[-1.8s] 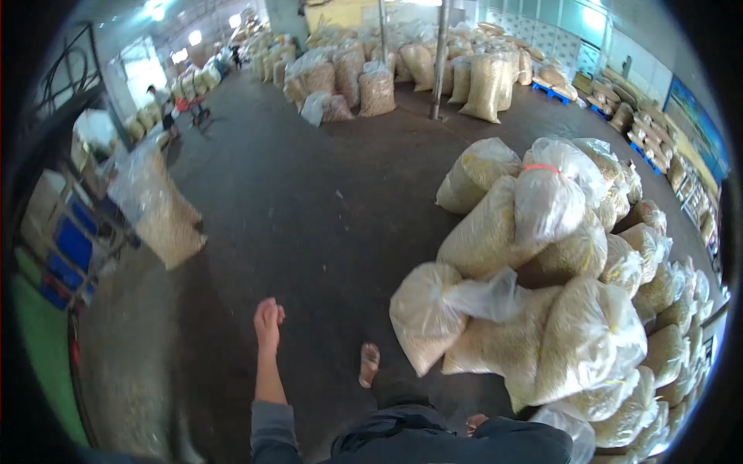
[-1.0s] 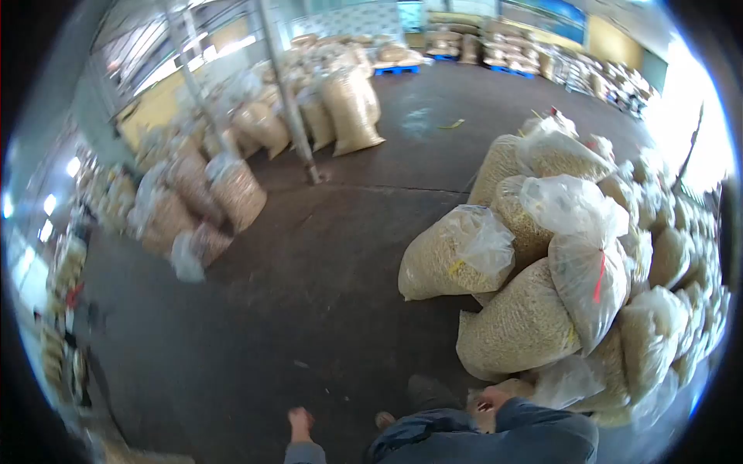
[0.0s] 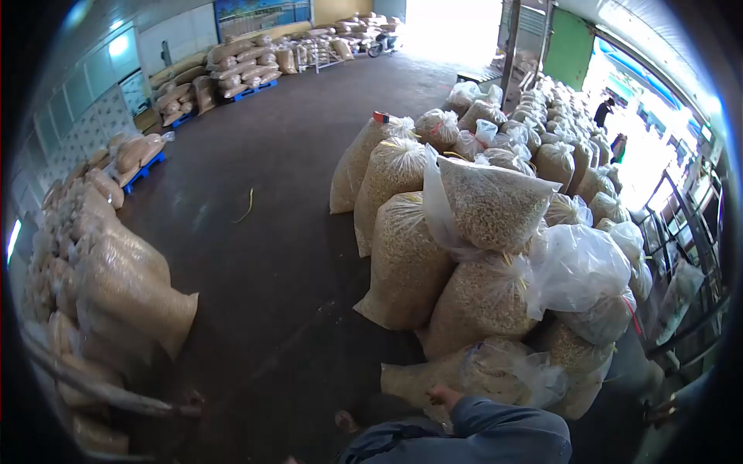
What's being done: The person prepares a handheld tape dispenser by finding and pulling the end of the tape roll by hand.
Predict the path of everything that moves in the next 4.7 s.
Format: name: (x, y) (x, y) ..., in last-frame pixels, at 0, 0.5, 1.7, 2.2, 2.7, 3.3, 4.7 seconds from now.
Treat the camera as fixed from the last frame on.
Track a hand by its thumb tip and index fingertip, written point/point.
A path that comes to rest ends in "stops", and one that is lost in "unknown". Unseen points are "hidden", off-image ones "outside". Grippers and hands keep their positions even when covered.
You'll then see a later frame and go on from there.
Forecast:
orange tape dispenser with tape roll: (382, 117) (382, 117) (396, 125) (319, 230) outside hidden hidden
left hand: (274, 439)/(276, 440) (283, 191)/(283, 191) (386, 120)/(394, 118) (315, 217)/(321, 214) (376, 449)/outside unknown
right hand: (423, 391)/(425, 394) (360, 274)/(364, 280) (361, 159)/(367, 164) (316, 197)/(323, 219) (315, 448)/outside unknown

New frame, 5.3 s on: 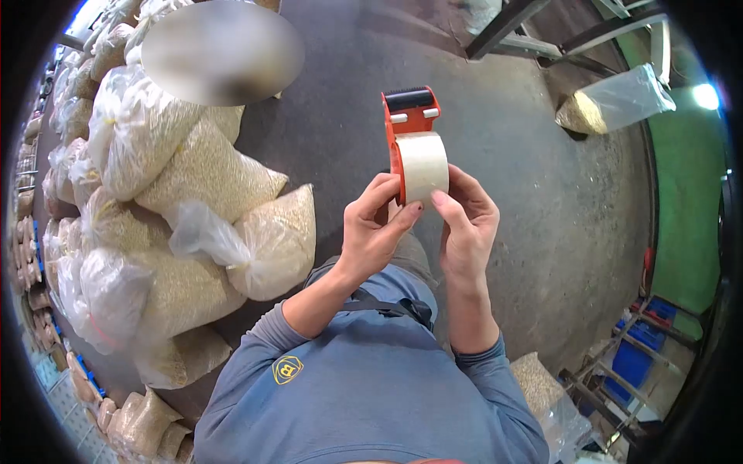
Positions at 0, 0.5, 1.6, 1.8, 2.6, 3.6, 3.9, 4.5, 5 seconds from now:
orange tape dispenser with tape roll: (416, 148) outside hidden hidden hidden hidden hidden hidden hidden
left hand: (421, 209)/(421, 180) outside unknown
right hand: (439, 192)/(442, 163) outside unknown

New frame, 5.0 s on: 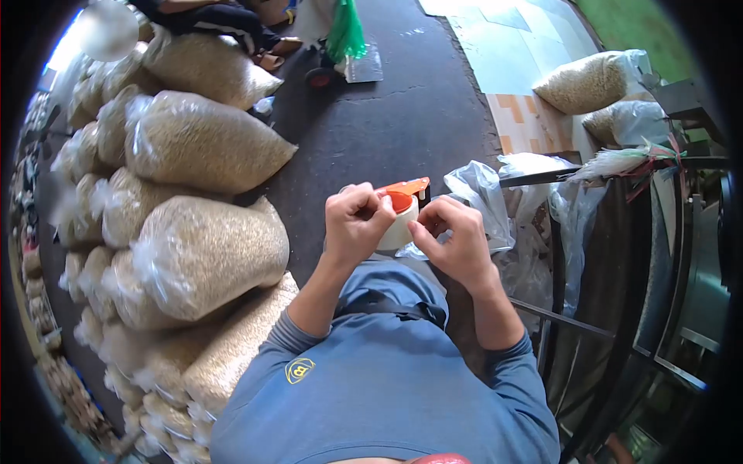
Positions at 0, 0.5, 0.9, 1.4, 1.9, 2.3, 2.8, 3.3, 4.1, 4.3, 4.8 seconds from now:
orange tape dispenser with tape roll: (401, 209) (450, 18) outside outside outside outside outside (607, 6) (616, 3) stops
left hand: (383, 201)/(371, 217) (441, 9)/(429, 13) outside outside outside outside outside (609, 6)/(605, 2) (616, 2)/outside stops
right hand: (415, 226)/(424, 223) (468, 26)/(468, 27) outside outside outside outside outside (604, 2)/(603, 4) (616, 4)/(616, 2) (616, 4)/(615, 3) outside/(623, 3)

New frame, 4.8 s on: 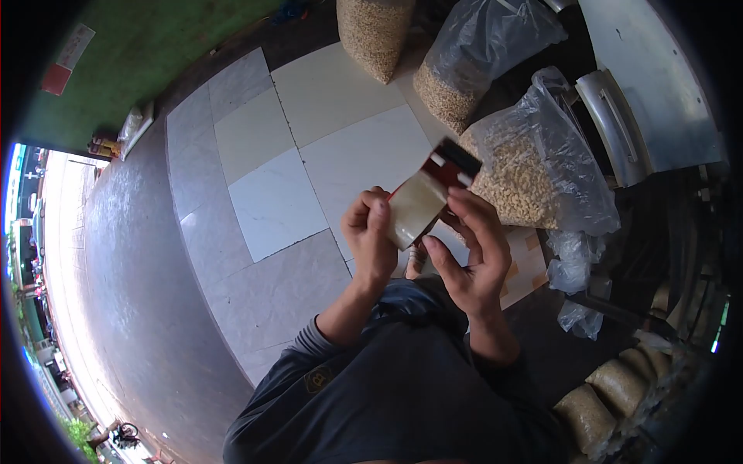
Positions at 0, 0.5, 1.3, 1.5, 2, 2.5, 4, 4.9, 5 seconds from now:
orange tape dispenser with tape roll: (427, 195) (406, 180) (452, 173) (504, 211) (503, 291) (493, 303) (494, 263) (380, 123) (356, 103)
left hand: (383, 201)/(390, 214) (401, 234)/(394, 214) (411, 202)/(417, 199) (451, 200)/(442, 199) (522, 278)/(495, 269) (520, 295)/(499, 287) (509, 243)/(498, 246) (373, 115)/(372, 126) (351, 94)/(350, 106)
right hand: (433, 237)/(450, 198) (403, 241)/(410, 222) (449, 232)/(457, 223) (500, 253)/(511, 250) (509, 313)/(521, 302) (490, 317)/(497, 316) (491, 280)/(507, 268) (391, 140)/(389, 124) (366, 117)/(364, 104)

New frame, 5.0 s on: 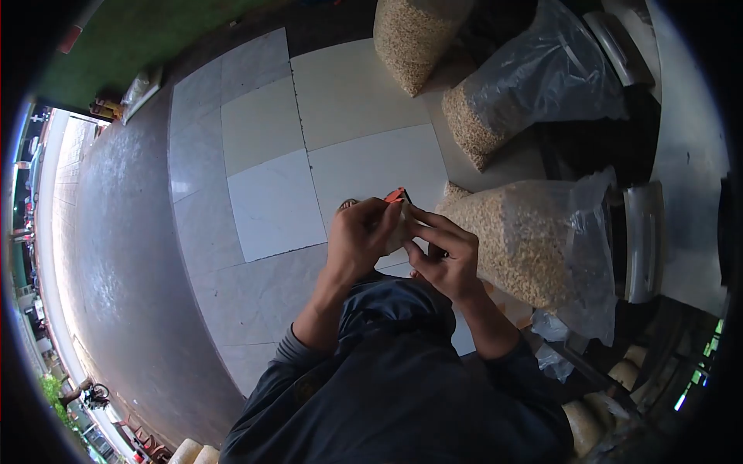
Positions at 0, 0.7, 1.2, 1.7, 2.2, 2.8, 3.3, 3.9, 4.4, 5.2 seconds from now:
orange tape dispenser with tape roll: (398, 218) (402, 28) outside outside outside outside outside outside outside (526, 11)
left hand: (395, 205)/(389, 210) outside/(395, 13) outside outside outside outside outside outside (520, 11)/(527, 14) (502, 22)/(510, 17)
right hand: (409, 244)/(409, 226) (426, 57)/(428, 49) outside outside outside outside outside outside outside/(523, 5) (518, 13)/(509, 25)

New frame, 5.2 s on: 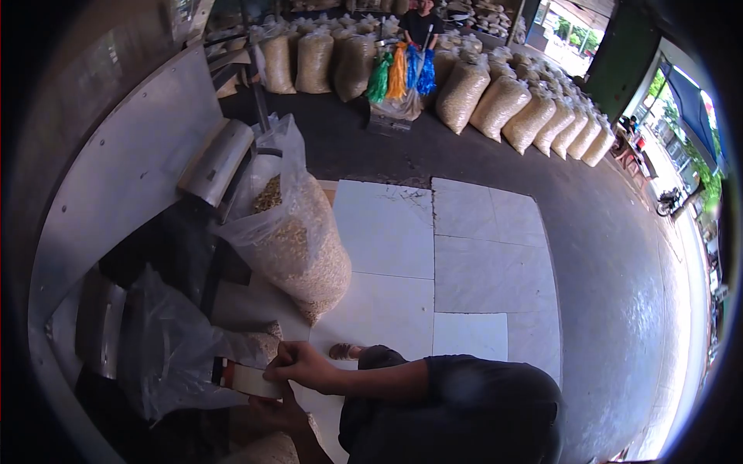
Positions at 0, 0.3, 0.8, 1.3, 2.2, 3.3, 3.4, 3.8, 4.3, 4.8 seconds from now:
orange tape dispenser with tape roll: (247, 378) (246, 385) (251, 391) (251, 415) (247, 422) (255, 429) (258, 429) (258, 429) (263, 426) (261, 422)
left hand: (280, 378)/(262, 385) (279, 381)/(261, 386) (277, 395)/(260, 389) (279, 423)/(262, 415) (267, 424)/(258, 425) (233, 428)/(249, 428) (235, 428)/(250, 428) (236, 429)/(251, 428) (242, 424)/(257, 424) (240, 420)/(256, 422)
right hand: (269, 373)/(289, 362) (265, 376)/(284, 366) (261, 381)/(254, 372) (258, 401)/(256, 397) (261, 416)/(237, 417) (270, 415)/(249, 417) (272, 414)/(253, 418) (274, 419)/(254, 419) (278, 416)/(258, 417) (269, 406)/(252, 406)

